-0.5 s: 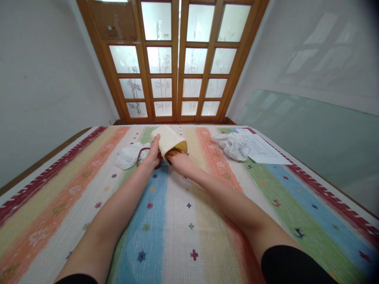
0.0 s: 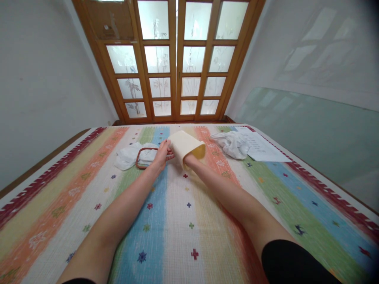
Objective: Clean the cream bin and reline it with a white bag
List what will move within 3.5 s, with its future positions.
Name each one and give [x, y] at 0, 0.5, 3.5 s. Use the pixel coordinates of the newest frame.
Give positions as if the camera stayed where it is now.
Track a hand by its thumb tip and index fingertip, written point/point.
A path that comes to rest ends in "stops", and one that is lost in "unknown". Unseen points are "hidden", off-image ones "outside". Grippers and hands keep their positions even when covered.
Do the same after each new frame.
cream plastic bin: [186, 148] [174, 142] [175, 145]
left hand: [169, 140]/[171, 141] [159, 136]/[168, 136] [160, 134]/[170, 136]

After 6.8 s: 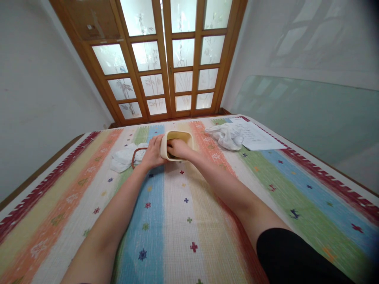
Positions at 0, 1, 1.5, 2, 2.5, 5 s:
right hand: [165, 146]/[165, 147] [165, 154]/[162, 152] [166, 154]/[169, 155] [170, 155]/[171, 151] [167, 155]/[163, 151] unknown

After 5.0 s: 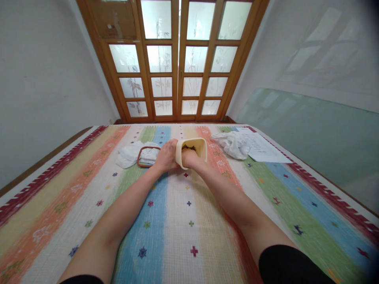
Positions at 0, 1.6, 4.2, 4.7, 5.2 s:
cream plastic bin: [191, 152] [187, 153] [180, 143] [188, 153] [188, 151]
left hand: [181, 162]/[180, 141] [178, 160]/[177, 142] [176, 159]/[169, 137] [178, 165]/[180, 140] [182, 163]/[179, 138]

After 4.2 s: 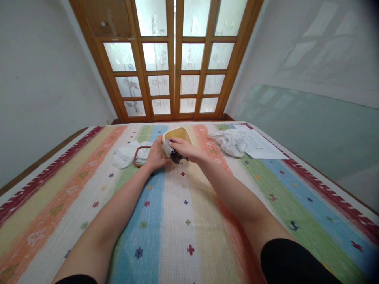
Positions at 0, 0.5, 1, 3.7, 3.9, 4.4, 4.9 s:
cream plastic bin: [176, 142] [185, 152] [184, 149] [181, 147] [184, 149] [184, 145] [184, 149]
left hand: [173, 158]/[165, 136] [175, 164]/[176, 139] [178, 162]/[175, 137] [176, 164]/[169, 139] [177, 165]/[171, 139] [173, 153]/[172, 138] [178, 161]/[177, 139]

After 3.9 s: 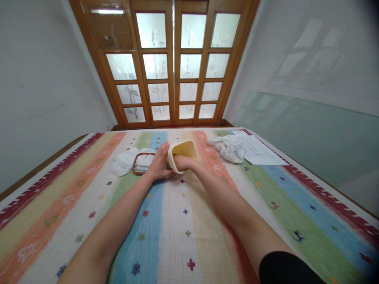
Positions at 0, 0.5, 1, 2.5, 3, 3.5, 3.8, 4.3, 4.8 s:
left hand: [176, 172]/[170, 146] [172, 160]/[171, 145] [177, 167]/[175, 146] [178, 168]/[175, 146] [179, 168]/[175, 145] [175, 166]/[170, 143] [175, 166]/[171, 142] [173, 161]/[172, 144] [177, 168]/[172, 145]

